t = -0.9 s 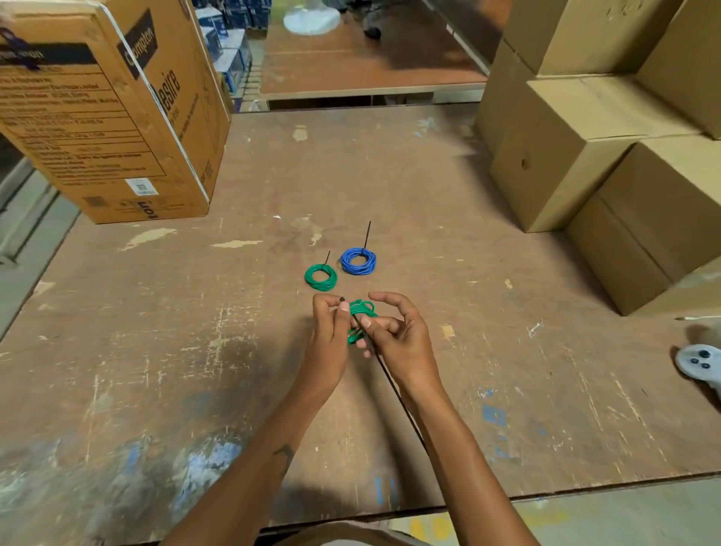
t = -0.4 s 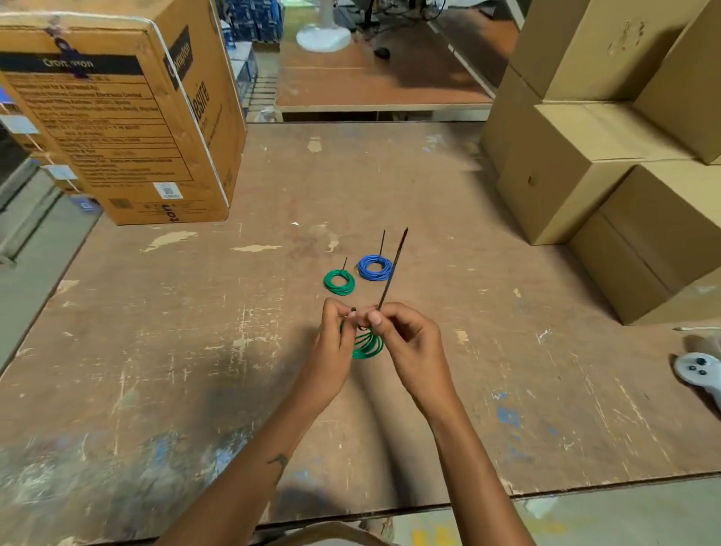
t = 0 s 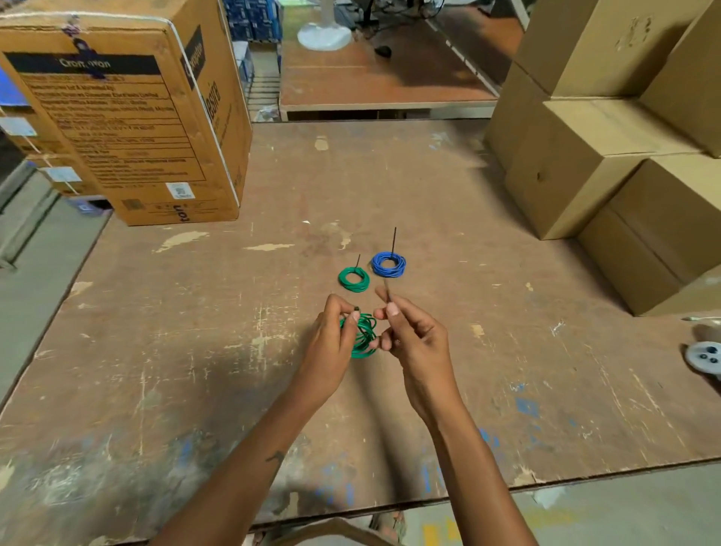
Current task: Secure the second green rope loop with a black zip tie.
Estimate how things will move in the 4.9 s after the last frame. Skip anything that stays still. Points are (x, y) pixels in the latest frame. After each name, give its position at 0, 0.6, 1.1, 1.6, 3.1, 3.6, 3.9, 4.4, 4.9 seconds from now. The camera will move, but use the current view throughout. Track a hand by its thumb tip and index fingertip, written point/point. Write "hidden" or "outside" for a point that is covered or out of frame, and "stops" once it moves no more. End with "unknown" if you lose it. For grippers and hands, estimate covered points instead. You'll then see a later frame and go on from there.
green rope coil: (359, 335) (339, 343) (336, 347) (340, 347) (340, 345) (333, 346) (329, 344) stops
black zip tie: (385, 306) (351, 356) (349, 353) (351, 354) (349, 340) (338, 315) (337, 313) (336, 279) (327, 285)
left hand: (354, 313)/(351, 318) (334, 322)/(332, 324) (332, 324)/(331, 327) (337, 326)/(334, 330) (343, 319)/(339, 327) (333, 321)/(331, 327) (331, 319)/(327, 326) (326, 317)/(324, 324) (324, 320)/(323, 327)
right hand: (389, 309)/(380, 292) (353, 329)/(352, 326) (350, 332)/(349, 326) (357, 328)/(357, 327) (351, 302)/(347, 309) (341, 287)/(333, 304) (337, 294)/(334, 307) (333, 297)/(329, 308) (328, 297)/(329, 300)

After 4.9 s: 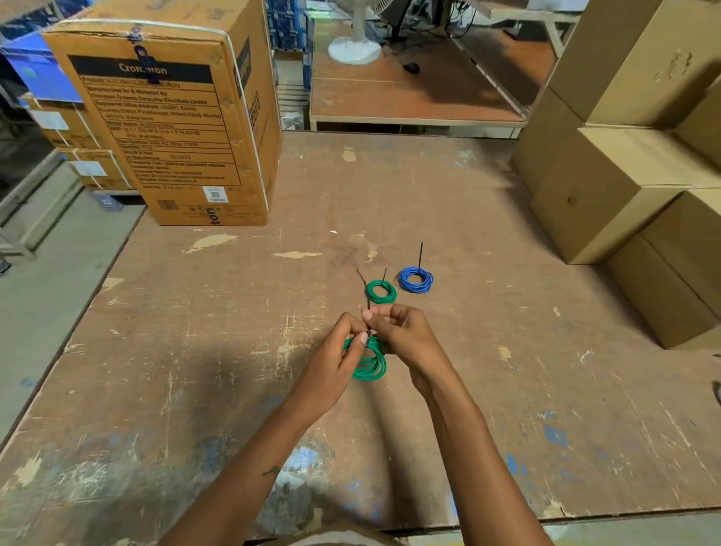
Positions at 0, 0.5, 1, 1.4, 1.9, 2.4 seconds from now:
green rope coil: (367, 358) (365, 352) (371, 345) (351, 315) (343, 284) (351, 287)
black zip tie: (367, 299) (388, 278) (382, 280) (348, 282) (343, 252) (354, 250)
left hand: (364, 336)/(363, 342) (361, 321)/(357, 337) (367, 318)/(362, 332) (342, 295)/(344, 301) (341, 275)/(339, 270) (337, 286)/(336, 276)
right hand: (366, 312)/(366, 314) (372, 303)/(374, 306) (378, 295)/(375, 298) (361, 307)/(355, 293) (359, 278)/(354, 268) (342, 301)/(355, 286)

